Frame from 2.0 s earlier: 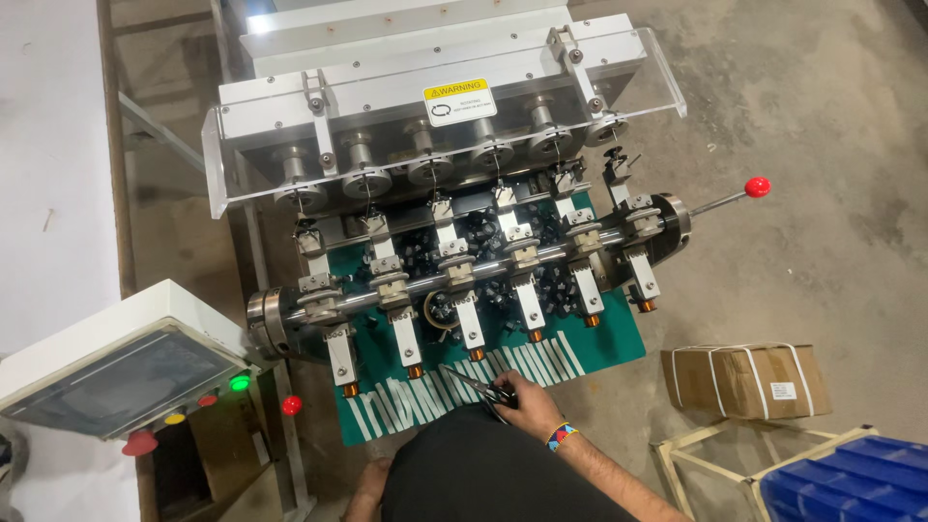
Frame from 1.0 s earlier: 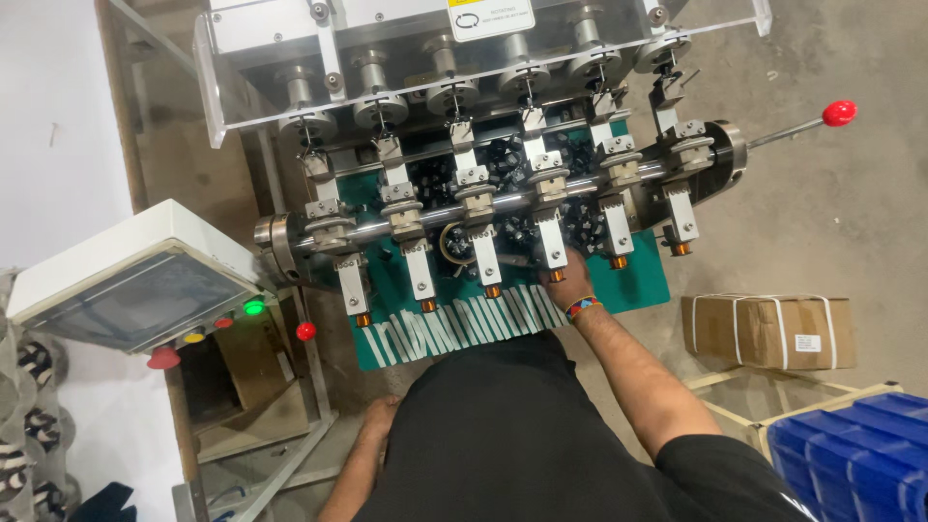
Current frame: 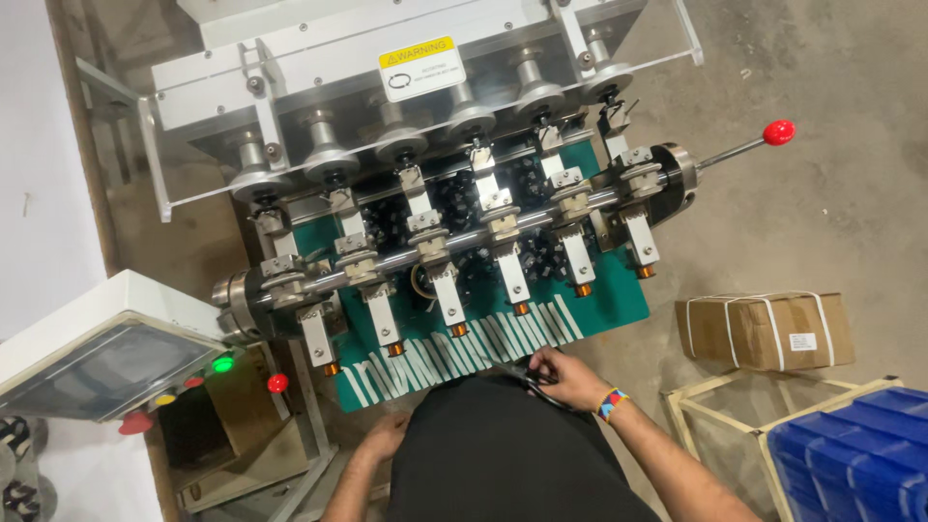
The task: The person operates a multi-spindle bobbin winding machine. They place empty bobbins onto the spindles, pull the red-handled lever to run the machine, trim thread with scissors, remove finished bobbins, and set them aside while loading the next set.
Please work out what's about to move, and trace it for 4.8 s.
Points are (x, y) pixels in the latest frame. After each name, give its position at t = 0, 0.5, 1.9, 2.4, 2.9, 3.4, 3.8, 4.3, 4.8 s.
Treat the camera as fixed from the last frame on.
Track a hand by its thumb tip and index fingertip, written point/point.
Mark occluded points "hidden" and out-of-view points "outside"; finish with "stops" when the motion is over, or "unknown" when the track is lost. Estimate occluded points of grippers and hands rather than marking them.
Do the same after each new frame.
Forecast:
black-handled scissors: (534, 377) (842, 170) (841, 121) (651, 139) (751, 159) (611, 161) (590, 186) (650, 203) (493, 206)
left hand: (420, 416)/(420, 420) (642, 204)/(631, 205) (704, 90)/(688, 95) (585, 127)/(573, 137) (617, 123)/(612, 123) (512, 139)/(495, 156) (500, 138)/(494, 141) (547, 145)/(539, 147) (434, 177)/(421, 186)
right hand: (530, 392)/(535, 369) (850, 207)/(840, 142) (866, 128)/(826, 109) (670, 147)/(648, 112) (778, 170)/(743, 136) (634, 173)/(616, 134) (612, 196)/(591, 165) (682, 210)/(648, 182) (507, 213)/(490, 166)

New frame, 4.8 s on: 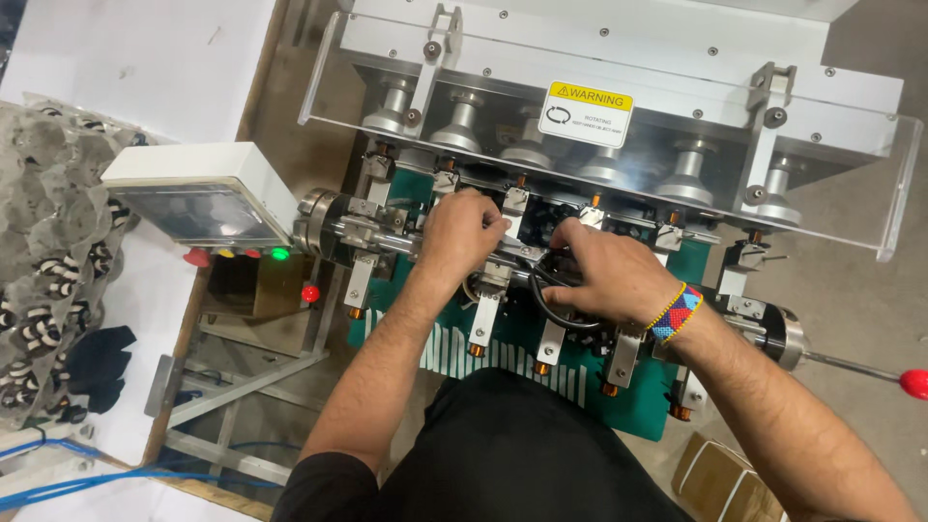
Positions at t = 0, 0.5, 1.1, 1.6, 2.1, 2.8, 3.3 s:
black-handled scissors: (542, 280) (611, 351) (721, 452) (797, 439) (534, 268) (476, 317) (494, 337)
left hand: (509, 220)/(494, 221) (526, 233)/(522, 232) (752, 304)/(737, 292) (653, 274)/(633, 269) (429, 196)/(419, 196) (433, 206)/(429, 205) (462, 207)/(460, 205)
right hand: (551, 294)/(563, 243) (628, 382)/(628, 335) (744, 490)/(728, 428) (800, 486)/(800, 411) (541, 300)/(557, 245) (494, 343)/(495, 298) (502, 364)/(513, 324)

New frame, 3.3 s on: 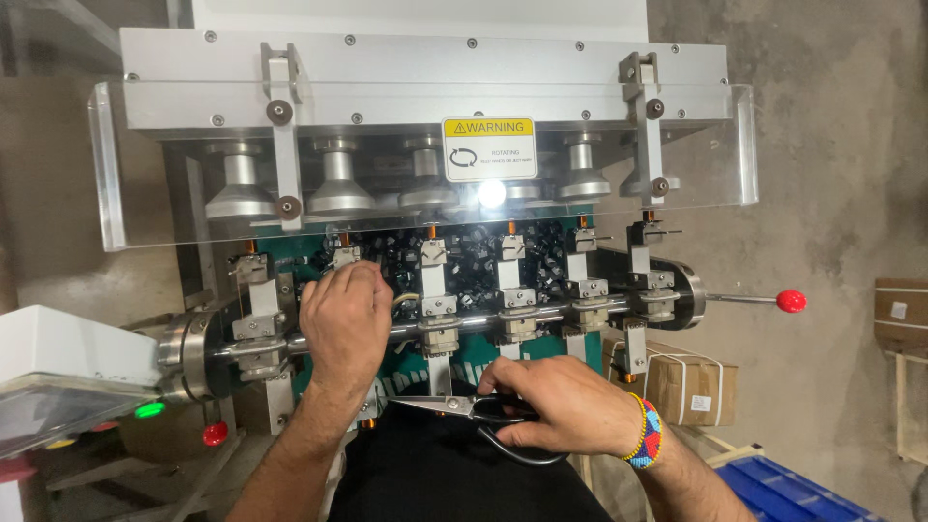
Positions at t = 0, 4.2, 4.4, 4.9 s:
black-handled scissors: (478, 412) (643, 392) (627, 407) (541, 332)
left hand: (380, 274)/(376, 272) (222, 393)/(240, 399) (229, 381)/(246, 389) (203, 425)/(216, 446)
right hand: (500, 439)/(491, 388) (665, 403)/(635, 383) (663, 422)/(627, 394) (560, 373)/(548, 306)

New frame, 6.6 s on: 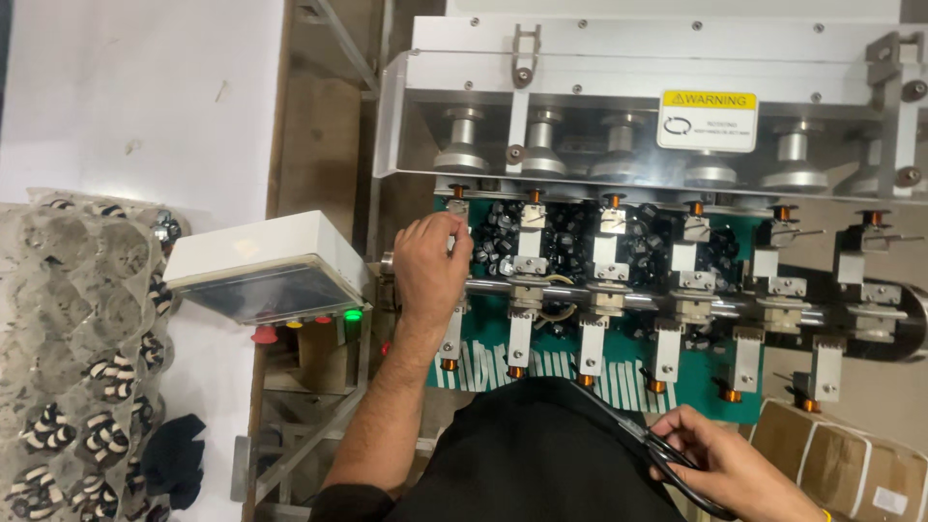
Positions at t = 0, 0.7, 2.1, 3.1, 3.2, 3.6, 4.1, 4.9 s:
copper-wound black bobbin: (811, 406) (811, 406) (780, 398) (604, 501) (603, 489) (643, 438) (644, 448) (675, 482)
white tape strip: hidden (677, 395) (677, 395) (677, 395) (677, 395) (677, 395) (674, 421) (667, 477)
left hand: (465, 226)/(460, 229) (503, 229)/(492, 233) (767, 400)/(757, 403) (593, 496)/(608, 471) (589, 481)/(600, 453) (633, 445)/(634, 414) (635, 456)/(629, 427) (673, 482)/(684, 457)
right hand: (660, 461)/(655, 432) (713, 314)/(729, 298) (806, 385)/(768, 385) (630, 486)/(624, 479) (633, 487)/(629, 481) (629, 476)/(621, 482) (685, 376)/(686, 364) (682, 479)/(680, 451)

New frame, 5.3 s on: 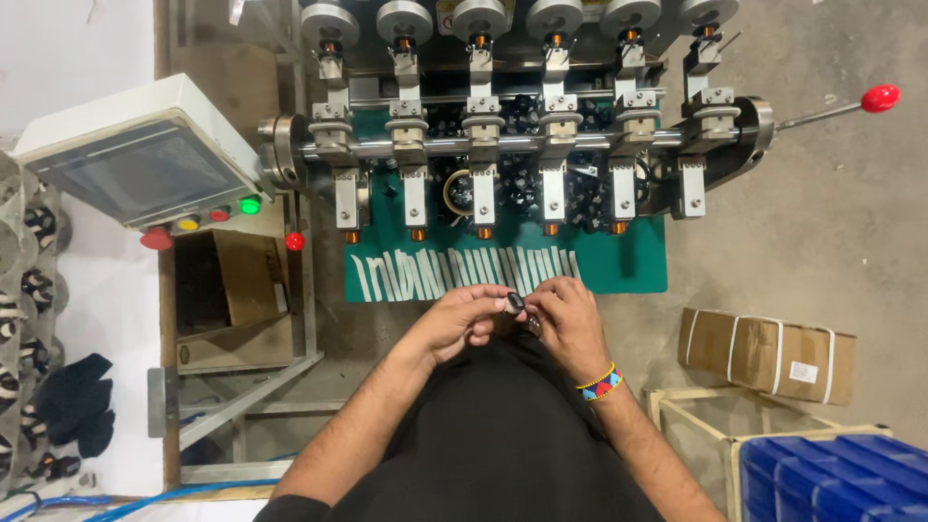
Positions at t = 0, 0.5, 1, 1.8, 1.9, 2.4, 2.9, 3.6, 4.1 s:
copper-wound black bobbin: (515, 302) (472, 313) (469, 330) (621, 276) (626, 260) (625, 252) (624, 244) stops
copper-wound black bobbin: (619, 228) (619, 228) (619, 228) (619, 228) (619, 228) (619, 228) (590, 283) (507, 307) (532, 274)
white tape strip: (528, 316) (480, 315) hidden hidden hidden hidden hidden hidden hidden
left hand: (497, 303)/(509, 295) (469, 330)/(480, 274) (467, 344)/(480, 315) (614, 235)/(653, 210) (615, 214)/(644, 190) (575, 235)/(570, 244) (571, 300)/(581, 272) (501, 309)/(514, 290) (525, 284)/(526, 261)
right hand: (536, 309)/(531, 303) (494, 319)/(494, 301) (478, 325)/(482, 322) (620, 277)/(620, 271) (626, 259)/(626, 251) (638, 243)/(622, 228) (587, 271)/(585, 301) (519, 315)/(510, 315) (520, 311)/(515, 321)

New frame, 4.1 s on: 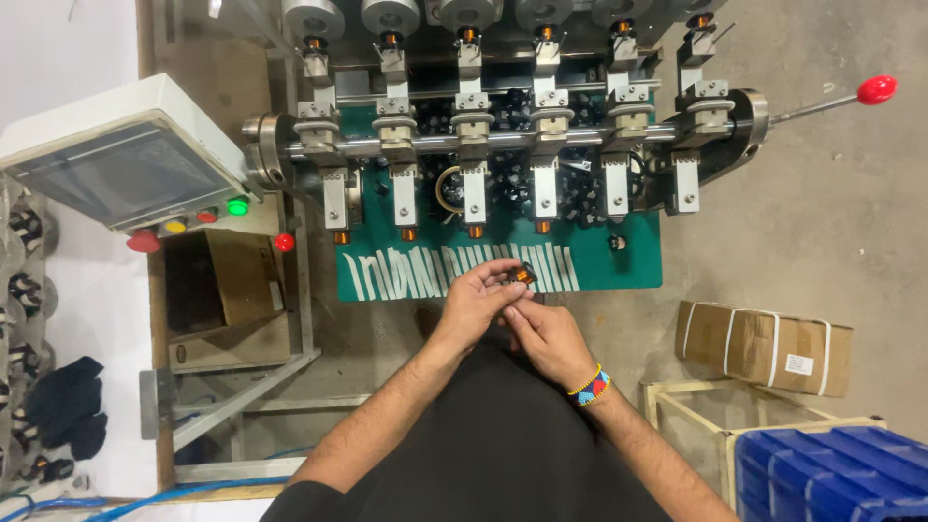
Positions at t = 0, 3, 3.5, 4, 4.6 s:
copper-wound black bobbin: (522, 276) hidden hidden hidden (479, 294)
white tape strip: (571, 268) hidden hidden hidden (496, 296)
left hand: (516, 285)/(517, 261) outside (540, 251)/(539, 237) (507, 264)/(499, 251) (485, 307)/(484, 309)

